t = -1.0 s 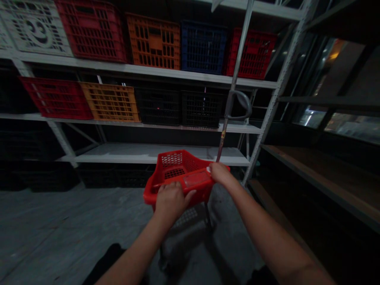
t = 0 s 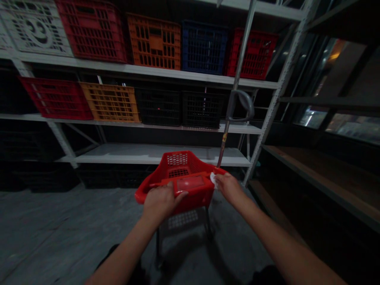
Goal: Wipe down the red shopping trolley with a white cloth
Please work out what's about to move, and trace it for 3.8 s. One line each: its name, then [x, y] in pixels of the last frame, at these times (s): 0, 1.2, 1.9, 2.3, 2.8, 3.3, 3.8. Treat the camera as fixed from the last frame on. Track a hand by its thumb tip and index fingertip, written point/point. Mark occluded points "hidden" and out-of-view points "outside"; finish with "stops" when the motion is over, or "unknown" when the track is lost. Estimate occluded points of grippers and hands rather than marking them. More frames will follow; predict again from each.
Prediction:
red shopping trolley: [181, 184] [188, 184] [185, 185] [183, 182] [180, 183] [182, 185] [190, 187]
white cloth: [213, 179] [224, 188] [216, 183] [212, 204] [202, 211] [195, 213] [204, 199]
left hand: [185, 191]/[170, 190] [175, 193]/[165, 186] [173, 189]/[175, 180] [208, 197]/[206, 199] [191, 204]/[192, 208] [184, 206]/[185, 211] [176, 204]/[177, 206]
right hand: [219, 180]/[215, 181] [227, 186]/[221, 184] [222, 184]/[217, 178] [214, 209]/[211, 202] [208, 219]/[201, 210] [202, 220]/[190, 209] [209, 197]/[201, 194]

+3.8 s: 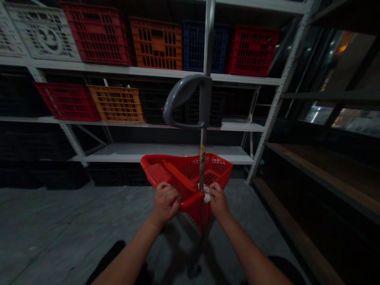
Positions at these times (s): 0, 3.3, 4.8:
red shopping trolley: [193, 182] [197, 192] [201, 197]
left hand: [180, 198]/[181, 201] [166, 206]/[156, 204] [167, 199]/[160, 192]

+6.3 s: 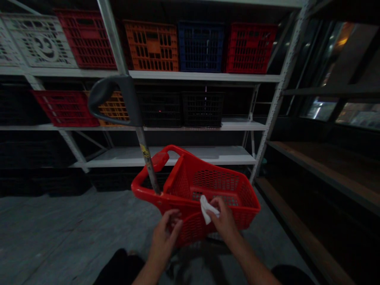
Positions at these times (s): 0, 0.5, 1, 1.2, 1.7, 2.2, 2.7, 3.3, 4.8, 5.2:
white cloth: [207, 209] [194, 256] [210, 273] [216, 271] [192, 233] [199, 250] [213, 196] [212, 203] [184, 203] [192, 205]
left hand: [180, 221]/[178, 211] [199, 235]/[198, 230] [214, 275]/[218, 266] outside/[221, 268] [193, 225]/[189, 220] [202, 251]/[200, 229] [155, 197]/[151, 190] [164, 195]/[158, 197] stops
right hand: [210, 211]/[210, 204] [207, 188]/[213, 194] [198, 181]/[200, 185] [198, 180]/[200, 185] [195, 220]/[197, 202] [196, 243]/[198, 237] [221, 204]/[213, 197] [219, 206]/[212, 203] [184, 200]/[182, 201] [193, 200]/[188, 199]

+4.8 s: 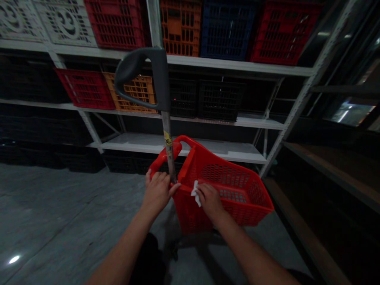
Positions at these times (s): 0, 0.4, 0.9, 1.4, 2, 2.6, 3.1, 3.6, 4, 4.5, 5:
red shopping trolley: [214, 190] [214, 190] [213, 188] [213, 189] [213, 187] [211, 185] [208, 184] [207, 183] [203, 180] [198, 179] [196, 181]
white cloth: [196, 193] [203, 196] [210, 194] [197, 191] [209, 192] [226, 198] [233, 200] [250, 214] [224, 211] [218, 218] [212, 220]
left hand: [179, 184]/[172, 184] [177, 182]/[172, 183] [177, 181]/[172, 181] [176, 178]/[169, 177] [178, 176]/[170, 174] [174, 173]/[169, 171] [171, 168]/[166, 167] [166, 168]/[153, 158] [217, 200]/[217, 198] [208, 195]/[205, 198] [204, 195]/[201, 198]
right hand: [197, 190]/[194, 191] [205, 191]/[200, 190] [212, 195]/[211, 198] [199, 190]/[197, 192] [211, 192]/[208, 193] [229, 197]/[226, 196] [236, 200]/[234, 199] [252, 210]/[250, 213] [227, 208]/[224, 208] [221, 215]/[219, 219] [213, 216]/[211, 216]

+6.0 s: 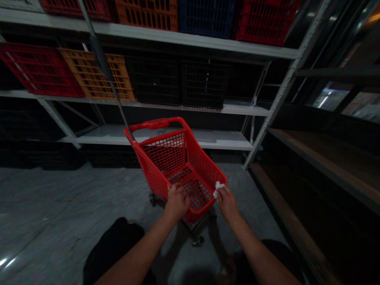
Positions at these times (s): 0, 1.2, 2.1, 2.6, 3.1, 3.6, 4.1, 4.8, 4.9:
red shopping trolley: [177, 170] [175, 175] stops
white cloth: [218, 189] [214, 199] [223, 189] [211, 197] [215, 178] [210, 204] [210, 201] [206, 197] [205, 185]
left hand: [187, 196]/[188, 200] [184, 209]/[185, 215] [169, 205]/[169, 210] [209, 209]/[202, 213] [203, 214]/[197, 217] [199, 213]/[193, 218] [198, 214]/[192, 219] [192, 220]/[186, 224] [191, 221]/[184, 224]
right hand: [217, 194]/[214, 194] [215, 204]/[211, 205] [230, 187]/[228, 187] [215, 200]/[214, 199] [222, 178]/[219, 175] [211, 203]/[209, 204] [210, 197]/[211, 201] [206, 195]/[208, 198] [205, 183]/[206, 185]

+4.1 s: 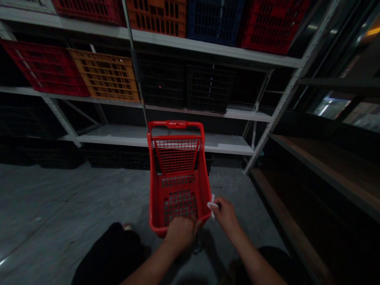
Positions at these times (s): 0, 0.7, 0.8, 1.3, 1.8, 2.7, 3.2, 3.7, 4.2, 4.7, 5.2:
red shopping trolley: [178, 179] [179, 180] [179, 180] [183, 180] [183, 178] [183, 178] [181, 177] [183, 176] [187, 174] stops
white cloth: [212, 206] [209, 202] [208, 189] [205, 201] [202, 187] [195, 188] [188, 190] [203, 174] [217, 166] [213, 171] [207, 173]
left hand: [200, 220]/[194, 225] [194, 226]/[187, 229] [192, 227]/[185, 230] [186, 225]/[179, 230] [179, 215]/[171, 222] [184, 216]/[177, 222] [171, 218]/[165, 225] [167, 203]/[163, 210] [179, 188]/[172, 193] [178, 187]/[170, 192] [175, 187]/[167, 192]
right hand: [212, 203]/[213, 206] [209, 199]/[210, 203] [208, 187]/[209, 189] [205, 198]/[207, 203] [202, 192]/[200, 193] [200, 193]/[193, 192] [190, 197]/[184, 198] [203, 179]/[197, 177] [224, 172]/[216, 167] [213, 177]/[206, 171] [207, 177]/[201, 175]

